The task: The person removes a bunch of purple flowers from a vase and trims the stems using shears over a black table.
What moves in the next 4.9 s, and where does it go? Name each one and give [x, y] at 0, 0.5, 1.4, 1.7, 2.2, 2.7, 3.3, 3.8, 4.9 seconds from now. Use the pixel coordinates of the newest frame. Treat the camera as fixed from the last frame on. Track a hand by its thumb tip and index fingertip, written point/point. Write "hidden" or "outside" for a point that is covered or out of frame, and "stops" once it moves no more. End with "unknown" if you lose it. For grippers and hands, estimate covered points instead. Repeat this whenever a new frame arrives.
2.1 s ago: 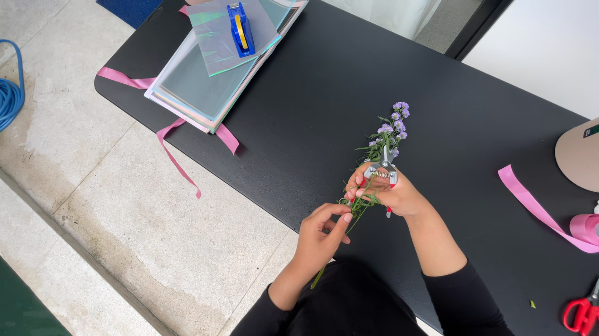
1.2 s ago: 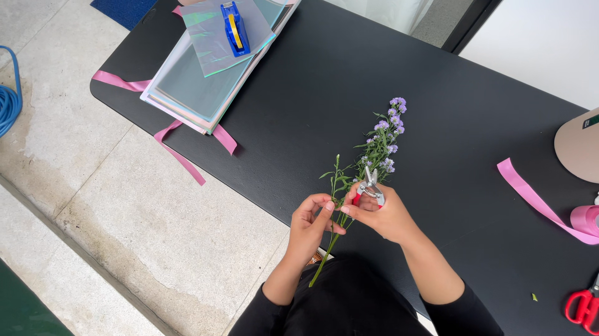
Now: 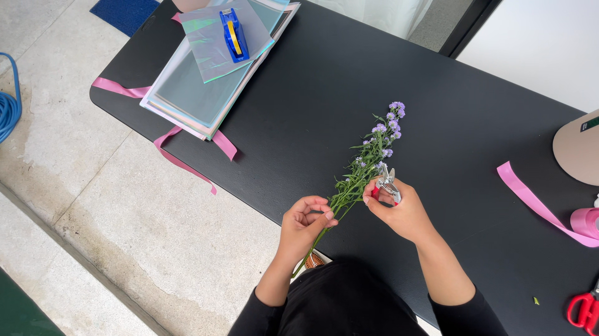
red-handled pruning shears: [387, 186] [401, 194] [396, 178] [409, 176] [382, 209] [389, 213] [405, 213] [417, 229] [382, 174]
left hand: [332, 215]/[327, 202] [330, 213]/[325, 201] [331, 213]/[327, 201] [327, 212]/[324, 200] [351, 228]/[341, 200] [343, 226]/[343, 227] [335, 215]/[335, 211] [329, 213]/[330, 208] [306, 212]/[309, 210]
right hand: [367, 203]/[368, 193] [379, 202]/[379, 199] [370, 182]/[371, 179] [385, 179]/[383, 177] [357, 222]/[362, 213] [363, 224]/[369, 215] [384, 222]/[387, 214] [402, 250]/[408, 232] [372, 186]/[378, 181]

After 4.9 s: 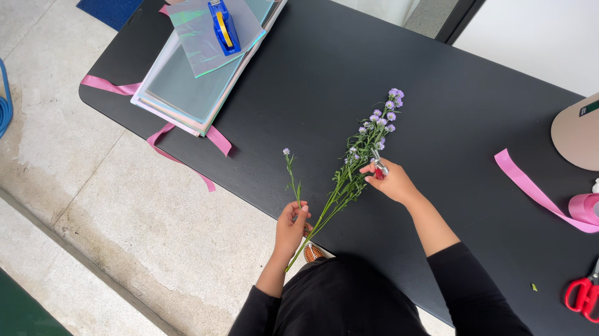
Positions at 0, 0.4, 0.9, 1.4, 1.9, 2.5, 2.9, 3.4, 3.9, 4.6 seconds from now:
purple flower stem: [352, 171] [349, 170] [363, 156] [360, 176] [356, 172] [357, 171] [357, 163] [355, 149] [351, 143] [342, 141]
red-handled pruning shears: [379, 166] [361, 165] [354, 174] [353, 171] [361, 175] [360, 199] [361, 203] [359, 189] [360, 183] [364, 188]
left hand: [304, 208]/[306, 205] [301, 208]/[302, 205] [321, 205]/[308, 196] [343, 212]/[339, 199] [333, 216]/[335, 211] [332, 217]/[332, 210] [338, 218]/[333, 210] [330, 207]/[332, 200] [328, 204]/[331, 200] [325, 199]/[326, 195]
right hand: [370, 179]/[375, 174] [359, 180]/[360, 174] [352, 186]/[349, 184] [354, 180]/[353, 178] [361, 184]/[358, 179] [355, 211]/[353, 205] [350, 208]/[350, 202] [345, 198]/[347, 192] [337, 203]/[340, 192] [338, 196]/[346, 188]

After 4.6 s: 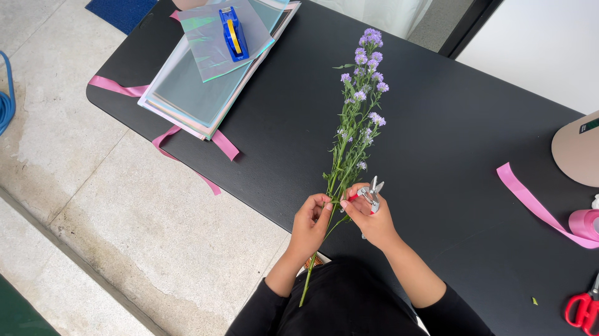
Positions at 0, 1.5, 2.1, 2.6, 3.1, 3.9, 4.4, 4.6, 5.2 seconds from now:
purple flower stem: [348, 149] [361, 164] [347, 169] [344, 173] [346, 173] [343, 180] [342, 180] [340, 183] [337, 179]
red-handled pruning shears: [369, 196] [357, 204] [343, 204] [342, 206] [364, 197] [546, 273] [563, 296] [556, 297] [563, 302]
green sprig cutting: hidden hidden hidden hidden hidden [518, 262] [528, 285] [525, 288] [530, 295]
left hand: [329, 206]/[331, 202] [335, 208]/[336, 205] [326, 208]/[325, 205] [320, 206]/[319, 205] [339, 219]/[340, 213] [317, 226]/[319, 222] [316, 224]/[315, 224] [312, 221]/[311, 221] [306, 216]/[305, 215]
right hand: [342, 204]/[350, 196] [371, 198]/[367, 190] [353, 194]/[354, 194] [354, 199]/[355, 200] [344, 207]/[348, 205] [518, 258]/[527, 260] [538, 284]/[546, 286] [531, 285]/[540, 287] [539, 294]/[547, 296]

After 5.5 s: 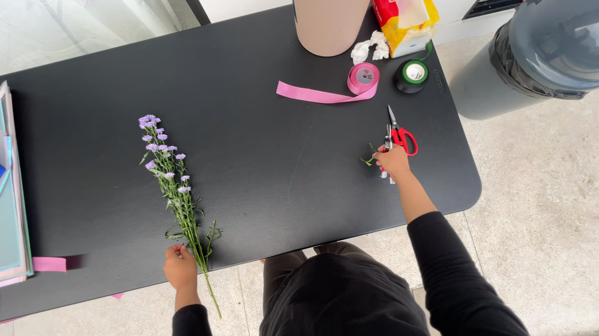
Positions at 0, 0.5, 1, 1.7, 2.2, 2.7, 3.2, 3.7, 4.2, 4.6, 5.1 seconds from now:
red-handled pruning shears: [387, 146] [390, 153] [352, 161] [202, 210] [186, 232] [187, 240] [197, 240] [229, 208] [330, 169] [374, 150] [343, 159]
left hand: [181, 247]/[182, 247] [182, 246]/[181, 247] [183, 246]/[183, 247] [163, 260]/[164, 259] [169, 257]/[172, 256] [172, 257]/[175, 256] [171, 258]/[175, 258] [199, 219]/[203, 219] [311, 183]/[312, 182] [302, 198]/[299, 193] [200, 275]/[183, 275]
right hand: [378, 154]/[380, 151] [386, 165]/[382, 161] [343, 168]/[344, 171] [208, 218]/[212, 212] [191, 223]/[186, 220] [187, 229]/[187, 227] [200, 230]/[200, 230] [231, 217]/[233, 212] [319, 179]/[317, 177] [369, 163]/[367, 159] [339, 171]/[342, 162]

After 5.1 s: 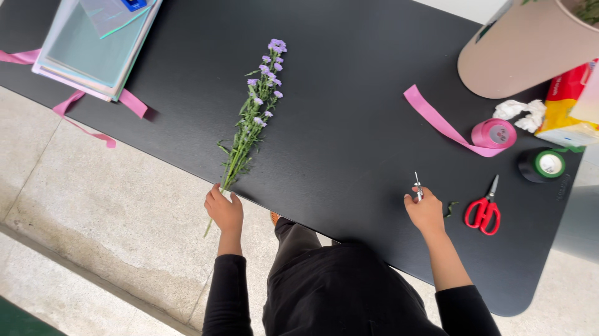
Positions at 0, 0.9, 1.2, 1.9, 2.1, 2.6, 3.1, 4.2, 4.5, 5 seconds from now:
purple flower stem: [248, 131] [230, 80] [226, 69] [210, 69] [210, 70] [226, 66] [236, 63] [241, 54] [251, 48] [261, 46]
red-handled pruning shears: [418, 190] [260, 113] [243, 99] [242, 99] [244, 100] [257, 80] outside outside outside [246, 15]
left hand: [232, 195]/[220, 186] [191, 178]/[196, 174] [187, 180]/[190, 177] [189, 177]/[193, 178] [189, 177]/[193, 178] [191, 176]/[195, 178] [187, 176]/[193, 176] [190, 170]/[195, 169] [195, 167]/[201, 166] [202, 165]/[208, 163]
right hand: [408, 199]/[415, 192] [238, 123]/[246, 116] [223, 113]/[229, 103] [219, 115]/[229, 111] [223, 116]/[234, 109] [228, 96]/[232, 84] outside outside/[232, 22] [237, 26]/[258, 65] [241, 35]/[256, 57]

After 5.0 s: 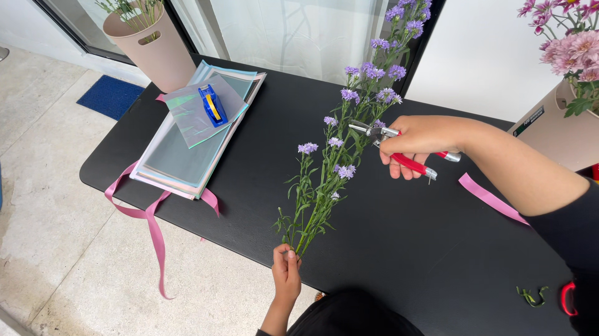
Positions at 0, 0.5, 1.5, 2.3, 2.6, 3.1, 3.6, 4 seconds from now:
purple flower stem: [343, 149] [347, 148] [351, 150] [351, 153] [349, 159] [340, 160] [358, 166] [391, 181]
red-handled pruning shears: [388, 138] [394, 140] [393, 138] [388, 169] [386, 169] [390, 170] [471, 185] [529, 222]
narrow green leaf: hidden hidden hidden hidden hidden [360, 163] [430, 181] [490, 221]
left hand: [291, 254]/[295, 252] [292, 252]/[295, 251] [294, 253]/[294, 248] [299, 253]/[300, 249] [302, 256]/[305, 254] [301, 259]/[303, 257] [324, 259]/[326, 257] [361, 262]/[362, 265]
right hand: [387, 152]/[392, 166] [394, 150]/[401, 170] [377, 153]/[408, 159] [368, 165]/[377, 167] [366, 169]/[371, 169] [367, 174]/[375, 172] [438, 187]/[447, 186] [496, 222]/[506, 223]

